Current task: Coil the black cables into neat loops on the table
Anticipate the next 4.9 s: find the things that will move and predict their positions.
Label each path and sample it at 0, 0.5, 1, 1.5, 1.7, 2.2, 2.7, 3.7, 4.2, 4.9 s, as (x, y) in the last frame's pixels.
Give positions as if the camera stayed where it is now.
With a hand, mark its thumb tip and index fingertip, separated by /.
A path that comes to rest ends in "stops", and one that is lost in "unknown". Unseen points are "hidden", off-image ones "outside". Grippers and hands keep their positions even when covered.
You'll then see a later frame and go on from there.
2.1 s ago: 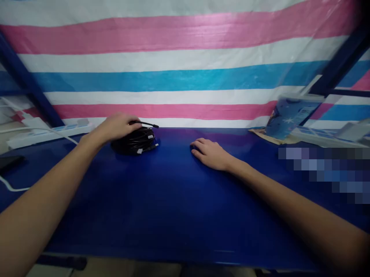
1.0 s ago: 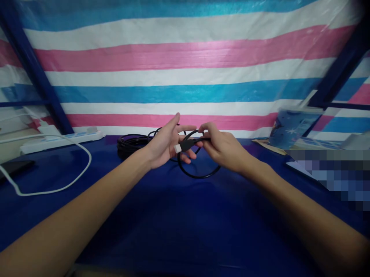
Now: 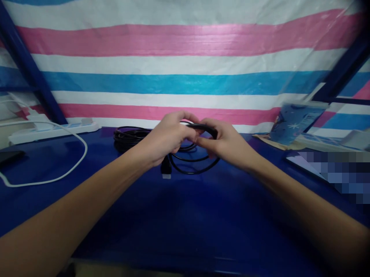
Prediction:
black HDMI cable: (194, 150) (179, 109) (199, 124) (202, 145) (194, 145) (205, 131) (201, 147) (199, 151) (241, 90) (203, 148)
left hand: (197, 138)/(199, 123) (162, 105)/(162, 104) (188, 122)/(186, 130) (217, 134)/(192, 141) (216, 148)/(187, 147) (175, 105)/(176, 121) (215, 129)/(204, 139) (209, 139)/(190, 150) (263, 196)/(231, 202) (236, 183)/(203, 207)
right hand: (196, 139)/(193, 133) (165, 158)/(170, 125) (214, 99)/(213, 122) (204, 132)/(207, 130) (204, 134)/(199, 127) (211, 114)/(230, 127) (202, 131)/(210, 140) (202, 144)/(212, 153) (232, 100)/(230, 98) (210, 139)/(203, 136)

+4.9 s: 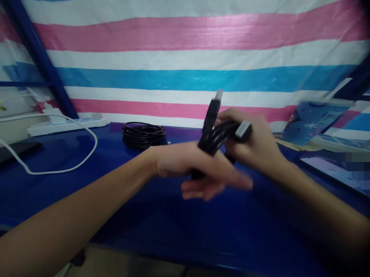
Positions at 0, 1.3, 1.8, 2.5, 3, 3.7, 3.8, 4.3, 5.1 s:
black HDMI cable: (215, 142) (201, 139) (195, 147) (201, 149) (199, 138) (214, 141) (214, 138) (210, 142) (215, 137)
left hand: (254, 179)/(219, 201) (201, 137)/(189, 140) (200, 141)/(188, 145) (208, 137)/(200, 144) (194, 135)/(194, 134) (195, 146)/(193, 135) (195, 148)/(195, 134) (193, 147)/(196, 138) (176, 124)/(176, 121)
right hand: (222, 134)/(214, 131) (204, 134)/(204, 137) (201, 146)/(200, 145) (203, 146)/(210, 147) (201, 140)/(200, 140) (228, 125)/(229, 126) (230, 122)/(228, 124) (211, 136)/(212, 129) (201, 144)/(197, 135)

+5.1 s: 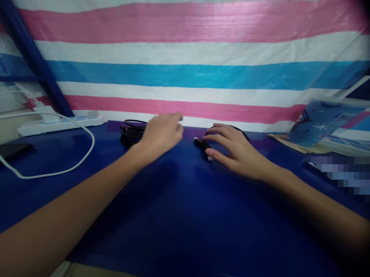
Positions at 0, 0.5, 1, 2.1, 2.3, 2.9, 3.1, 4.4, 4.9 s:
black HDMI cable: (134, 129) (144, 129) (131, 56) (195, 166) (192, 174) (199, 186) (200, 171) (189, 128) (178, 136)
left hand: (179, 126)/(178, 122) (157, 119)/(151, 122) (113, 39)/(130, 56) (188, 125)/(175, 137) (187, 136)/(177, 139) (204, 150)/(203, 150) (196, 108)/(193, 113) (143, 72)/(149, 70) (147, 93)/(151, 90)
right hand: (208, 149)/(202, 138) (214, 146)/(205, 139) (212, 139)/(207, 126) (225, 136)/(217, 135) (214, 150)/(206, 148) (210, 153)/(206, 154) (243, 117)/(222, 160) (268, 97)/(243, 150) (300, 89)/(231, 104)

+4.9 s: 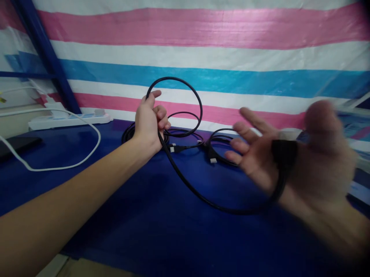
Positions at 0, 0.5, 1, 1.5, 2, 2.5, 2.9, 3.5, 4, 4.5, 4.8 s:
black HDMI cable: (185, 138) (195, 137) (200, 124) (211, 139) (206, 141) (217, 135) (220, 135) (213, 155) (207, 160) (210, 159) (213, 157)
left hand: (157, 95)/(160, 92) (167, 103)/(160, 82) (228, 161)/(251, 163) (205, 113)/(189, 132) (206, 146)/(202, 164) (212, 139)/(210, 147) (204, 141)/(202, 123) (208, 122)/(212, 134) (245, 148)/(227, 158) (230, 122)/(212, 147) (252, 163)/(230, 168)
right hand: (313, 99)/(241, 110) (212, 165)/(211, 173) (210, 177)/(213, 172) (202, 182)/(193, 187) (206, 175)/(201, 148) (218, 147)/(204, 142) (230, 135)/(214, 146) (214, 158)/(232, 178) (209, 163)/(217, 177) (212, 158)/(214, 163) (222, 161)/(227, 167)

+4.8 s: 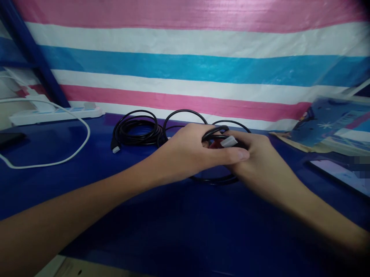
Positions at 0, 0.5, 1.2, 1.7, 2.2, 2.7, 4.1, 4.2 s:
black HDMI cable: (208, 146) (208, 140) (216, 157) (224, 152) (247, 127) (233, 147) (290, 117) (268, 120)
left hand: (250, 151)/(226, 157) (262, 150)/(229, 163) (230, 104)/(219, 154) (225, 135)/(237, 133) (243, 153)/(239, 157) (208, 132)/(209, 141) (138, 79)/(137, 84) (146, 84)/(146, 80)
right hand: (219, 150)/(224, 157) (226, 152)/(224, 147) (221, 133)/(228, 142) (222, 133)/(232, 150) (262, 107)/(250, 109) (238, 137)/(228, 131) unknown

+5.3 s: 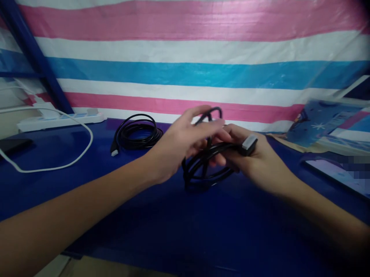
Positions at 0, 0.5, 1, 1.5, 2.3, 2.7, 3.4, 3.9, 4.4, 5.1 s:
black HDMI cable: (209, 158) (211, 154) (211, 146) (219, 152) (233, 154) (243, 129) (214, 138) (225, 142) (219, 131) (218, 161)
left hand: (228, 116)/(218, 106) (196, 114)/(203, 113) (174, 103)/(175, 103) (231, 129)/(228, 143) (215, 123)/(218, 136) (200, 134)/(198, 137) (191, 102)/(200, 108) (243, 142)/(198, 153) (199, 106)/(172, 130) (217, 140)/(212, 140)
right hand: (213, 148)/(216, 146) (224, 156)/(209, 150) (225, 142)/(219, 137) (226, 139)/(227, 100) (247, 134)/(235, 137) (257, 107)/(250, 108) (227, 127)/(227, 138) (237, 126)/(262, 77) (228, 124)/(225, 140) (221, 142)/(230, 152)

